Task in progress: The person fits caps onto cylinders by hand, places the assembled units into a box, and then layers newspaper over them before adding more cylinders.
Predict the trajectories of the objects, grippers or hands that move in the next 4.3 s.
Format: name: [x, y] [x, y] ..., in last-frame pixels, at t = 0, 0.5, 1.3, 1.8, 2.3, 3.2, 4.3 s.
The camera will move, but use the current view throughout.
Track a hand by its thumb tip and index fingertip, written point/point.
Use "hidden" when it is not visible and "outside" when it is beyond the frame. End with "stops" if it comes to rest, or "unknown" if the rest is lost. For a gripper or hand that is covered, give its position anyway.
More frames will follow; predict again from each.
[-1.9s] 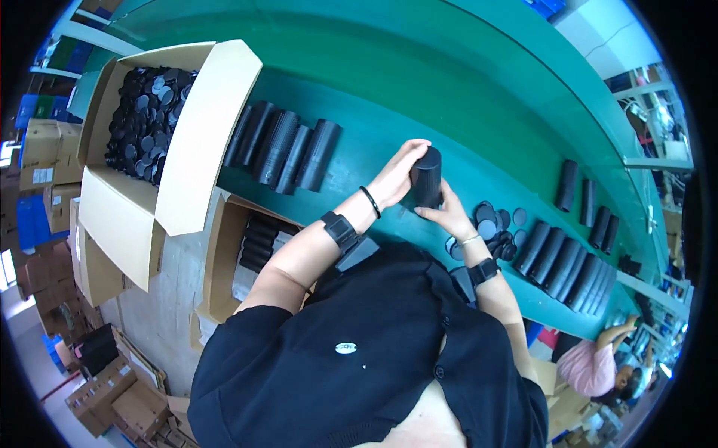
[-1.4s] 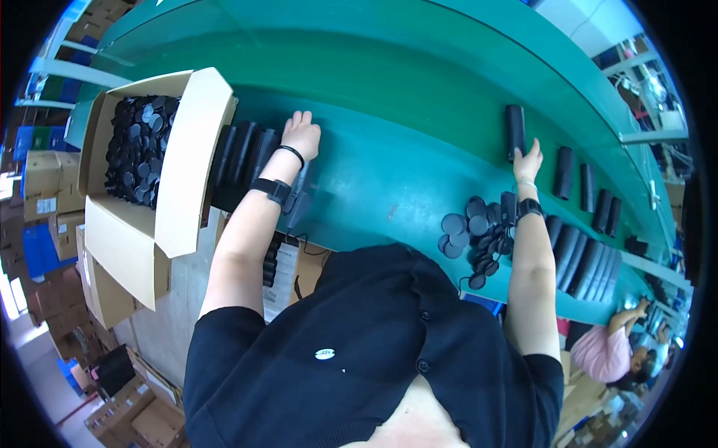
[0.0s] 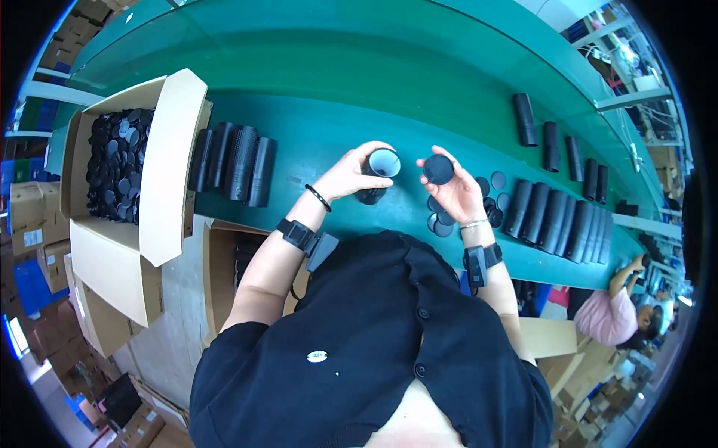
black cylinder tube: [377, 177] [384, 176] [391, 179] [389, 175] [383, 177] [465, 115] [521, 120]
black cylinder tube: [263, 171] [263, 171] [263, 171] [263, 171] [263, 171] hidden [360, 172]
round black cap: [439, 169] [422, 164] [408, 174] [406, 171] [396, 178] hidden hidden
left hand: [390, 186]/[394, 151] [404, 188]/[403, 155] [409, 199]/[410, 159] [413, 185]/[410, 163] [408, 192]/[402, 154] [278, 139]/[252, 113] [373, 171]/[363, 141]
right hand: [459, 162]/[433, 145] [424, 179]/[419, 149] [414, 194]/[407, 162] [410, 190]/[404, 162] [403, 176]/[396, 164] [454, 137]/[471, 127] [485, 184]/[494, 169]

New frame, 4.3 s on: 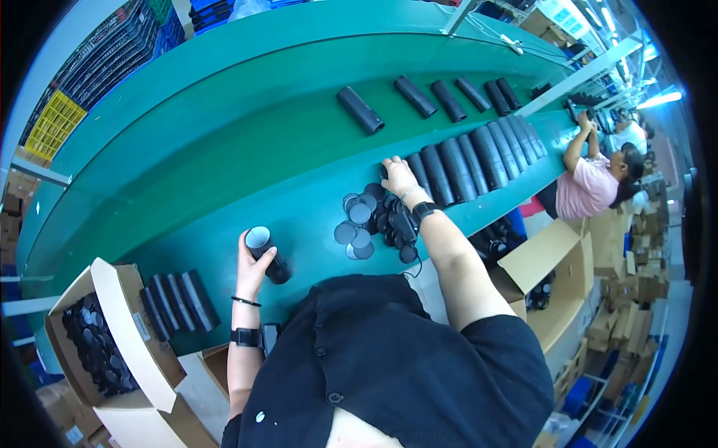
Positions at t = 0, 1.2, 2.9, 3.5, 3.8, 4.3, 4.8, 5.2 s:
black cylinder tube: [268, 254] [213, 274] hidden hidden hidden [236, 265] [236, 265] hidden
black cylinder unit with ring mount: hidden hidden hidden hidden [534, 290] [541, 254] [439, 111] [321, 119]
left hand: [275, 248]/[254, 228] [219, 263]/[194, 259] [514, 263]/[515, 257] [489, 263]/[487, 254] [508, 259]/[505, 251] [553, 229]/[548, 224] [449, 101]/[421, 75] [321, 107]/[297, 95]
right hand: [387, 181]/[385, 162] [388, 229]/[384, 220] [537, 305]/[535, 307] [513, 290]/[514, 286] [538, 294]/[542, 294] [559, 273]/[560, 258] [533, 227]/[531, 217] [516, 235]/[512, 228]

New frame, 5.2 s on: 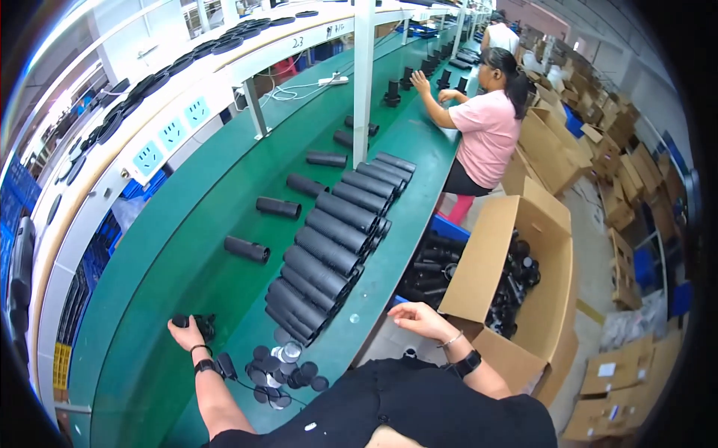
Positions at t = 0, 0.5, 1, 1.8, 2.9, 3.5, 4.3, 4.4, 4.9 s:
black cylinder unit with ring mount: [196, 326] [196, 306] stops
black cylinder unit with ring mount: hidden hidden hidden hidden [489, 289] [466, 286] [449, 302] stops
left hand: [191, 317]/[171, 319] [237, 310]/[220, 300] [442, 324]/[449, 307] [463, 321]/[463, 309] [497, 281]/[486, 279] [471, 272]/[461, 274] [454, 288]/[445, 290] [452, 289]/[442, 288] [460, 290]/[444, 281]
right hand: [396, 323]/[390, 317] [454, 321]/[450, 314] [525, 331]/[526, 327] [498, 323]/[503, 314] [528, 280]/[528, 278] [526, 283]/[525, 281] [530, 284]/[533, 275] [528, 287]/[531, 275] [525, 293]/[529, 289]

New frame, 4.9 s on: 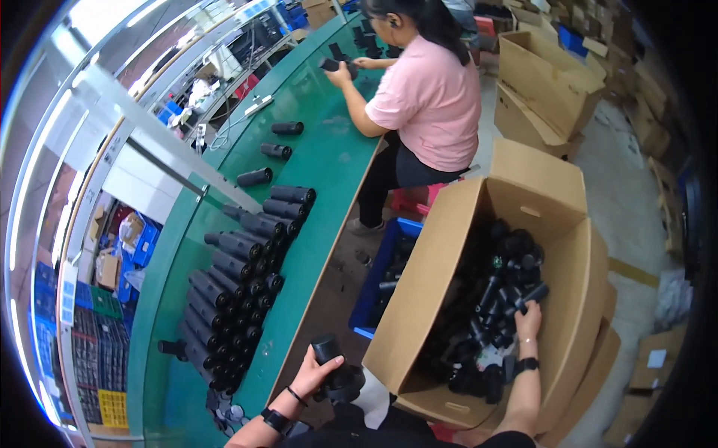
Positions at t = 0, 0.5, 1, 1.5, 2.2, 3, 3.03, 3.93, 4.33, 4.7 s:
black cylinder unit with ring mount: [334, 367] [239, 377] [169, 382] [173, 372] stops
black cylinder unit with ring mount: [527, 299] [420, 328] [233, 384] [201, 395] [169, 414] [168, 405] stops
black cylinder unit with ring mount: hidden hidden hidden hidden hidden hidden hidden [490, 377] [493, 371] [471, 403]
left hand: [342, 359]/[330, 344] [226, 372]/[220, 355] [166, 375]/[160, 379] [163, 380]/[152, 389] [165, 409]/[163, 410] [180, 416]/[177, 417] [181, 418]/[178, 418] [335, 406]/[336, 401] [366, 407]/[367, 401] [461, 422]/[480, 380]
right hand: [521, 312]/[527, 305] [422, 358]/[426, 346] [239, 407]/[231, 397] [204, 410]/[194, 404] [208, 416]/[202, 412] [277, 411]/[278, 407] [279, 412]/[280, 407] [494, 389]/[497, 383] [489, 381]/[506, 367] [473, 408]/[474, 386]

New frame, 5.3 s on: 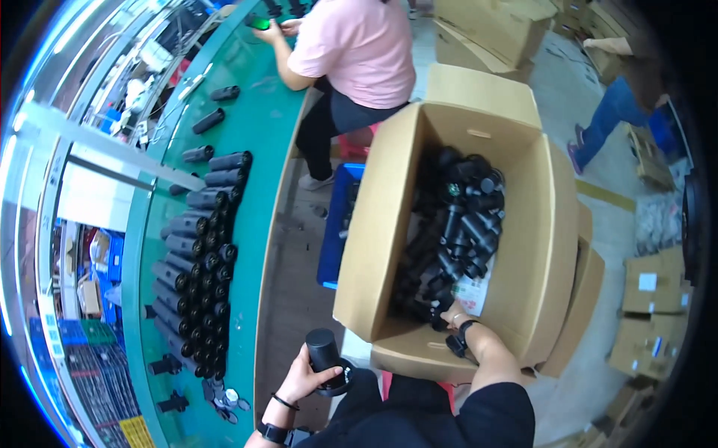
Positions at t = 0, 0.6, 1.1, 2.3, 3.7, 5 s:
black cylinder unit with ring mount: [328, 362] [241, 423] [194, 440] [188, 425] [156, 443] [156, 443]
black cylinder unit with ring mount: [438, 310] [339, 346] outside outside outside outside
left hand: [341, 370]/[324, 340] [244, 428]/[229, 407] [187, 441]/[183, 441] [180, 421]/[182, 425] outside [188, 444]/[178, 444]
right hand: [443, 314]/[454, 307] [383, 345]/[388, 321] [222, 437]/[208, 421] [202, 441]/[197, 430] [199, 446]/[197, 442] [209, 445]/[207, 441]

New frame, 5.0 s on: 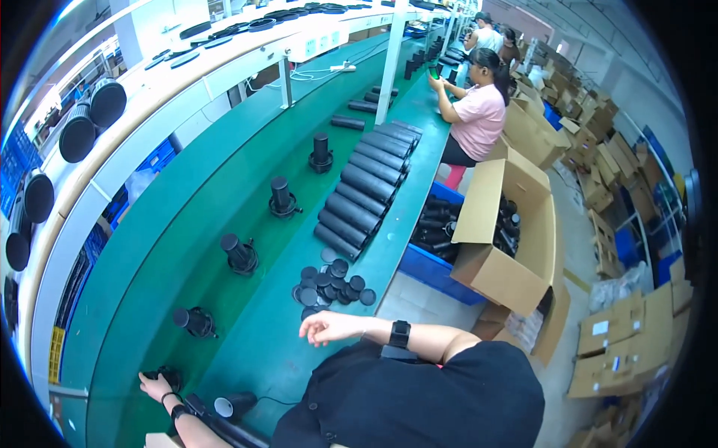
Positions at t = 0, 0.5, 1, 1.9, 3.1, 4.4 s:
black cylinder tube: [234, 404] [234, 404] [267, 384] [277, 348] [265, 361] [274, 358]
left hand: [158, 376]/[138, 370] [240, 400]/[209, 383] [264, 384]/[225, 368] [287, 338]/[261, 332] [271, 354]/[248, 346] [288, 354]/[265, 341]
right hand: [312, 340]/[302, 337] [306, 339]/[297, 337] [300, 364]/[277, 354] [290, 342]/[272, 334] [310, 320]/[292, 316] [292, 294]/[273, 297]

